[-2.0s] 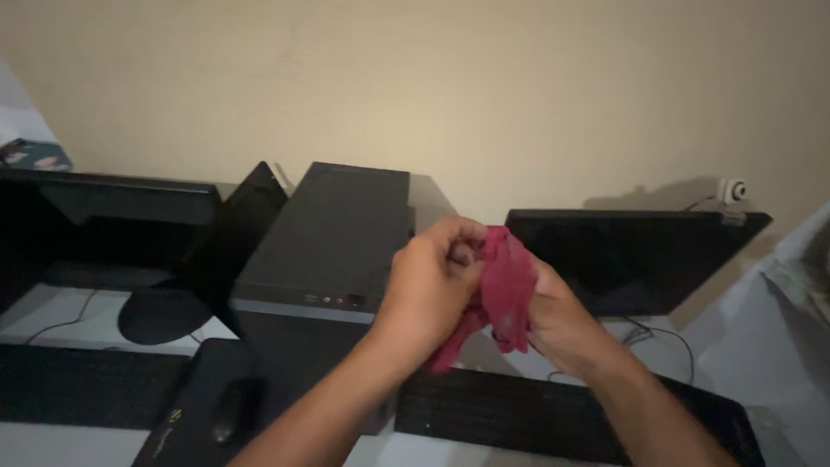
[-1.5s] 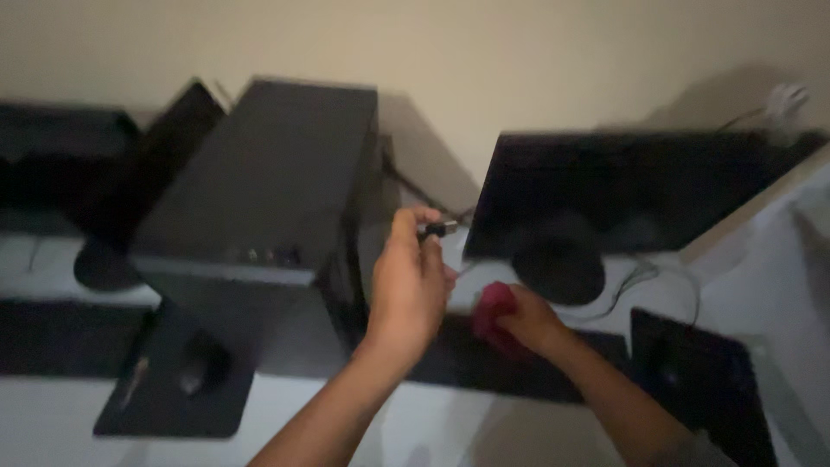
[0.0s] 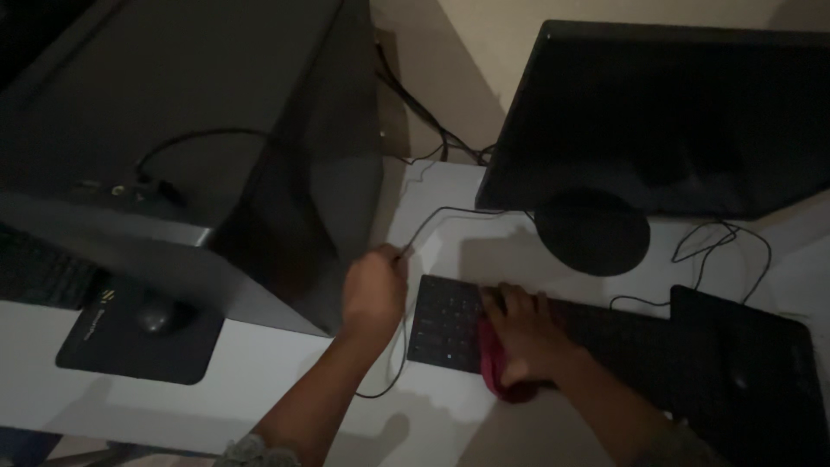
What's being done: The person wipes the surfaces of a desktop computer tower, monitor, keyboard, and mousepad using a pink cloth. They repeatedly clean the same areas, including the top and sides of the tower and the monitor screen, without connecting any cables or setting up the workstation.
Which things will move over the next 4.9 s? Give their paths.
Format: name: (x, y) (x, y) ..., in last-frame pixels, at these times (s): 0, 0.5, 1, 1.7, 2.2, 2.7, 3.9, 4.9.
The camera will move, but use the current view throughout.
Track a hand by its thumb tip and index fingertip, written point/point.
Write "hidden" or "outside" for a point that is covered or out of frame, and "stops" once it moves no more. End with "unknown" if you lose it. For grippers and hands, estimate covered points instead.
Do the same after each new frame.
pink cloth: (494, 357) (647, 321) outside hidden (541, 48) (613, 64) (562, 1) outside
black USB cable with silver plug: (195, 135) (195, 135) (195, 135) hidden hidden hidden (651, 128) (639, 121)
thin black keyboard cable: (409, 246) (521, 250) outside stops
left hand: (401, 264)/(399, 265) (494, 264)/(494, 232) outside/(795, 88) unknown
right hand: (507, 394)/(485, 294) (663, 306)/(635, 269) outside unknown

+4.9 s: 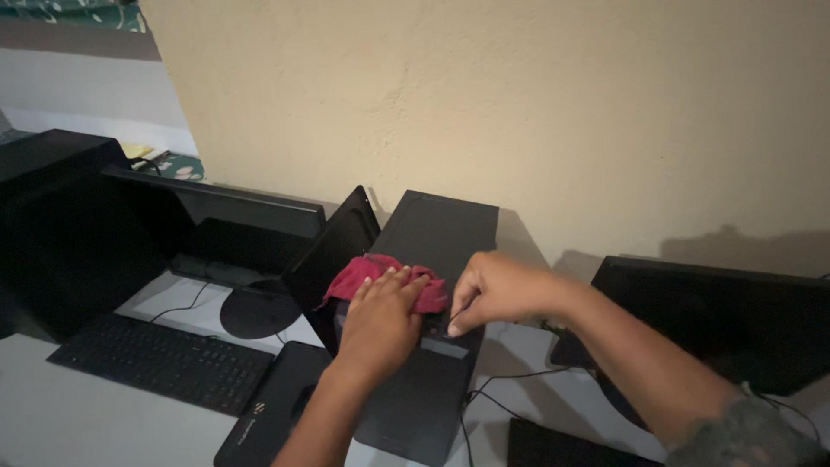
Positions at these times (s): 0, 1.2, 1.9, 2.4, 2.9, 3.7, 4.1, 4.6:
pink cloth: (381, 278) (383, 278) (469, 289) (663, 336) (652, 267) (551, 176) (458, 302) (470, 234)
black USB cable with silver plug: (459, 314) (497, 274) (609, 253) (733, 255) (682, 255) (625, 237) (589, 219) (539, 228)
left hand: (415, 315)/(422, 277) (421, 311)/(423, 273) (531, 334)/(518, 285) (662, 283)/(687, 306) (623, 210)/(662, 231) (566, 189)/(563, 160) (539, 327)/(503, 272) (527, 252)/(506, 220)
right hand: (459, 336)/(460, 325) (486, 284)/(497, 283) (623, 247)/(613, 262) (759, 237)/(716, 236) (688, 266)/(700, 257) (642, 244)/(640, 237) (596, 222)/(596, 225) (545, 236)/(551, 236)

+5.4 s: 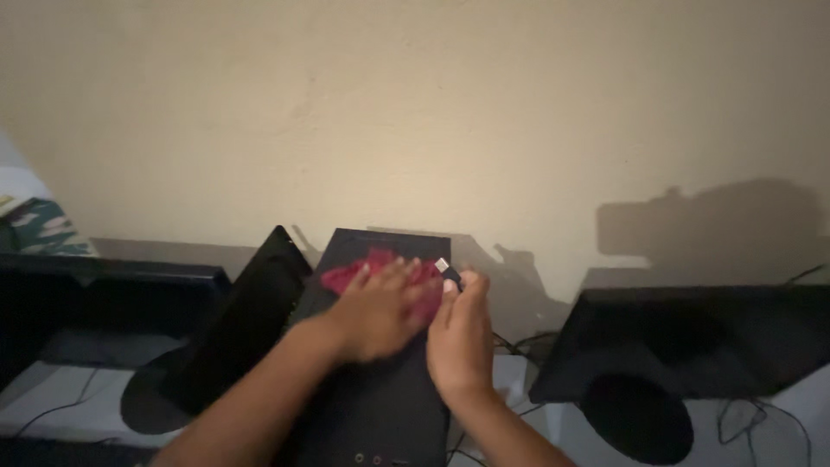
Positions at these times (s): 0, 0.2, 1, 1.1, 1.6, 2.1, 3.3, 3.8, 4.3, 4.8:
pink cloth: (384, 276) (340, 307) (279, 353) (270, 359) (226, 393) (287, 460) (340, 302) (397, 284) (380, 368) (358, 436)
black USB cable with silver plug: (451, 275) (444, 274) (406, 260) (405, 259) (408, 257) (415, 251) (500, 300) (487, 299) (478, 302) (485, 303)
left hand: (427, 315)/(435, 278) (372, 347)/(383, 296) (310, 359)/(330, 365) (308, 358)/(322, 356) (234, 400)/(245, 401) (284, 440)/(296, 431) (370, 355)/(363, 338) (418, 342)/(417, 304) (413, 459)/(421, 416) outside
right hand: (451, 282)/(461, 275) (443, 281)/(455, 274) (410, 270)/(426, 259) (407, 267)/(426, 261) (409, 264)/(425, 259) (414, 256)/(432, 253) (500, 307)/(494, 307) (486, 302)/(478, 305) (481, 305)/(470, 309) (485, 311)/(476, 306)

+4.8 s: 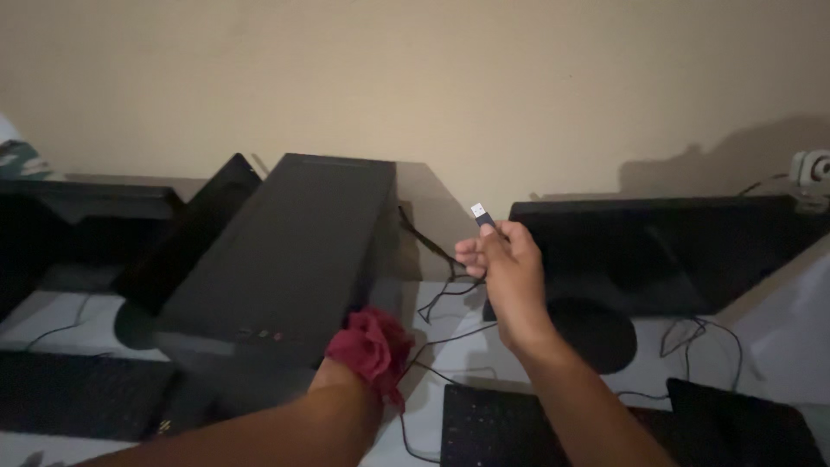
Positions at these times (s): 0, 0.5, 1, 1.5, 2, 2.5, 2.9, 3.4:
pink cloth: (373, 348) (314, 278) (250, 323) (291, 345) (240, 369) (267, 338) stops
black USB cable with silver plug: (486, 223) (471, 224) (407, 247) (384, 262) (359, 292) (357, 291) (354, 292) (350, 290)
left hand: (373, 435)/(383, 408) (285, 337)/(301, 314) (257, 207)/(278, 210) (243, 178)/(268, 240) (255, 196)/(264, 233) (255, 201)/(267, 231) (258, 205)/(270, 236) (261, 206)/(272, 237)
right hand: (487, 228)/(478, 228) (472, 231)/(466, 230) (419, 254)/(408, 248) (398, 271)/(399, 267) (355, 288)/(366, 287) (344, 292)/(359, 287) (339, 297)/(348, 289) (335, 293)/(346, 286)

